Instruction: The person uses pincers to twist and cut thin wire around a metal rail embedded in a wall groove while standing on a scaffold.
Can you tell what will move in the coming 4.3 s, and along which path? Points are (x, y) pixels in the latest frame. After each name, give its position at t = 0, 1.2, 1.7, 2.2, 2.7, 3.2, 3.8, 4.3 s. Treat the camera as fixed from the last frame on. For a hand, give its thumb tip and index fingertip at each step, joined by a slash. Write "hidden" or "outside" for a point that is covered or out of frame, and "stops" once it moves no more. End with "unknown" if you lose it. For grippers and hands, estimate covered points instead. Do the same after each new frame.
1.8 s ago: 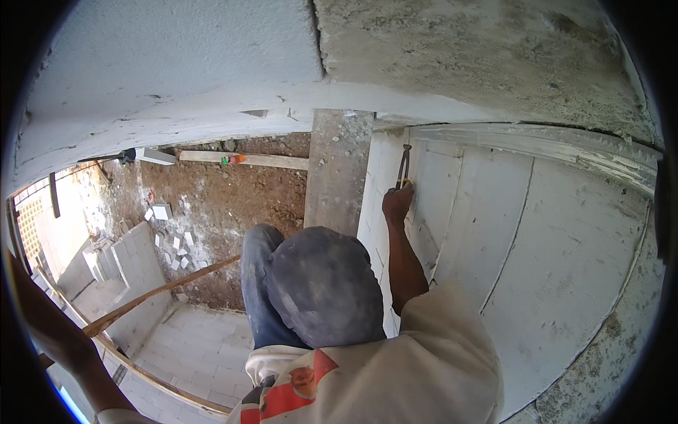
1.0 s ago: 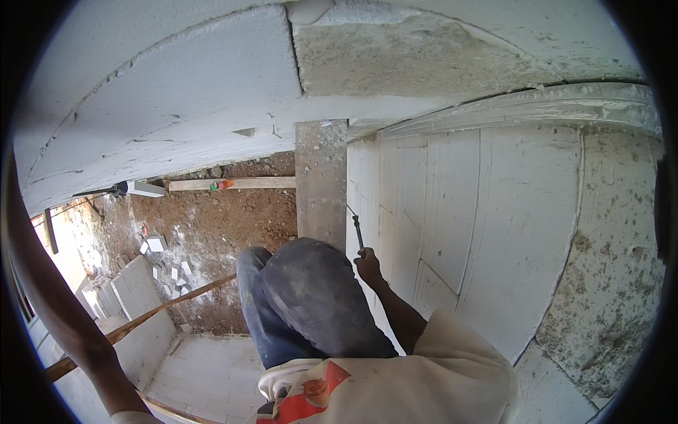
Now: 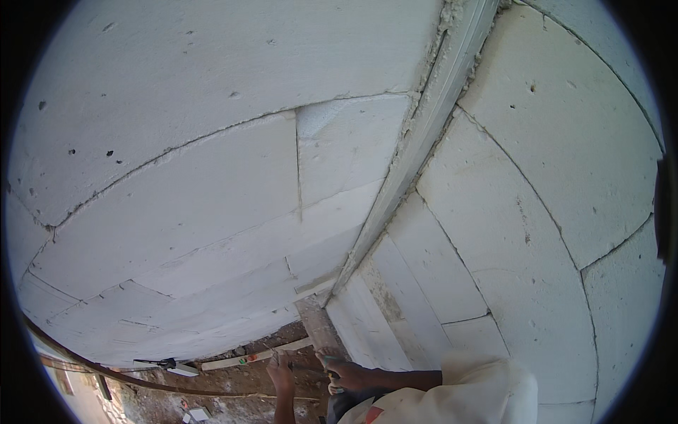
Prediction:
black pincers with yellow-banded handles: (316, 369) (416, 134) outside hidden hidden hidden hidden hidden
left hand: (281, 350)/(290, 358) (279, 385)/(286, 388) (295, 409)/(301, 412) (299, 419)/(304, 422) outside outside (308, 420)/(313, 423) (312, 403)/(316, 406)
right hand: (332, 381)/(324, 368) (423, 239)/(415, 126) unknown

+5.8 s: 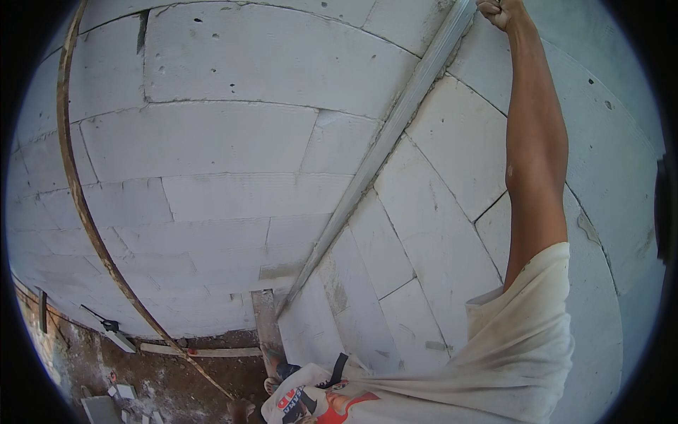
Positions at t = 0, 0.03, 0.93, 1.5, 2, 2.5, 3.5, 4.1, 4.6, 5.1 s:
black pincers with yellow-banded handles: hidden hidden hidden hidden hidden hidden (322, 290) (311, 284) (309, 271) (308, 272)
left hand: (248, 395)/(252, 400) (247, 397)/(251, 401) (241, 392)/(246, 402) (237, 387)/(242, 397) (238, 388)/(243, 398) (240, 395)/(245, 404) (250, 417)/outside (249, 408)/(250, 418) (248, 402)/(248, 411) (239, 351)/(243, 362)

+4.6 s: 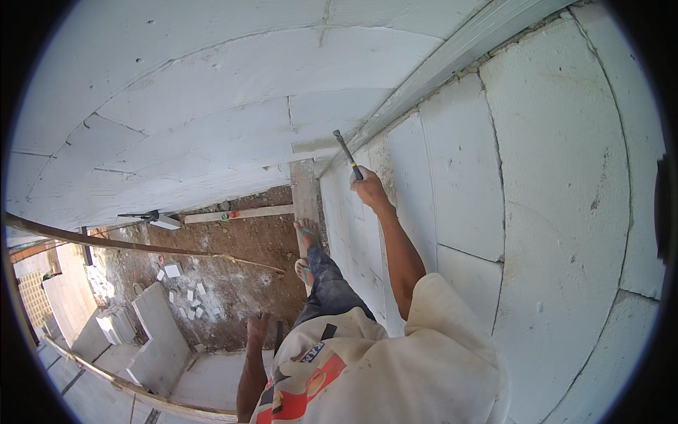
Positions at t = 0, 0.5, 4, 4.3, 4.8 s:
black pincers with yellow-banded handles: (350, 157) (348, 159) (373, 205) (371, 222) (359, 237)
long square metal rail: (397, 106) (397, 106) hidden (331, 158) (324, 174)
left hand: (267, 312)/(266, 320) (254, 270)/(259, 281) unknown
right hand: (355, 184)/(358, 181) (346, 188)/(350, 180) (366, 229)/(374, 226) (368, 243)/(373, 240) (362, 256)/(366, 248)

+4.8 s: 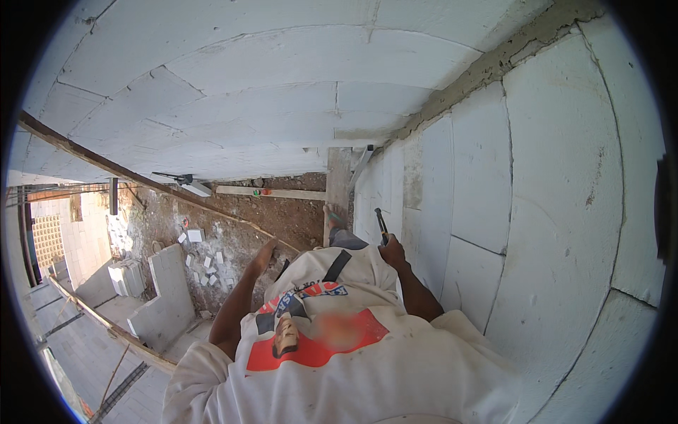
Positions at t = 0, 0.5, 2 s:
black pincers with yellow-banded handles: (382, 227) (374, 232) (303, 226)
left hand: (278, 241)/(284, 251) (261, 272)/(264, 264) (326, 332)/(326, 327)
right hand: (382, 245)/(387, 238) (382, 250)/(386, 236) (315, 222)/(317, 210)

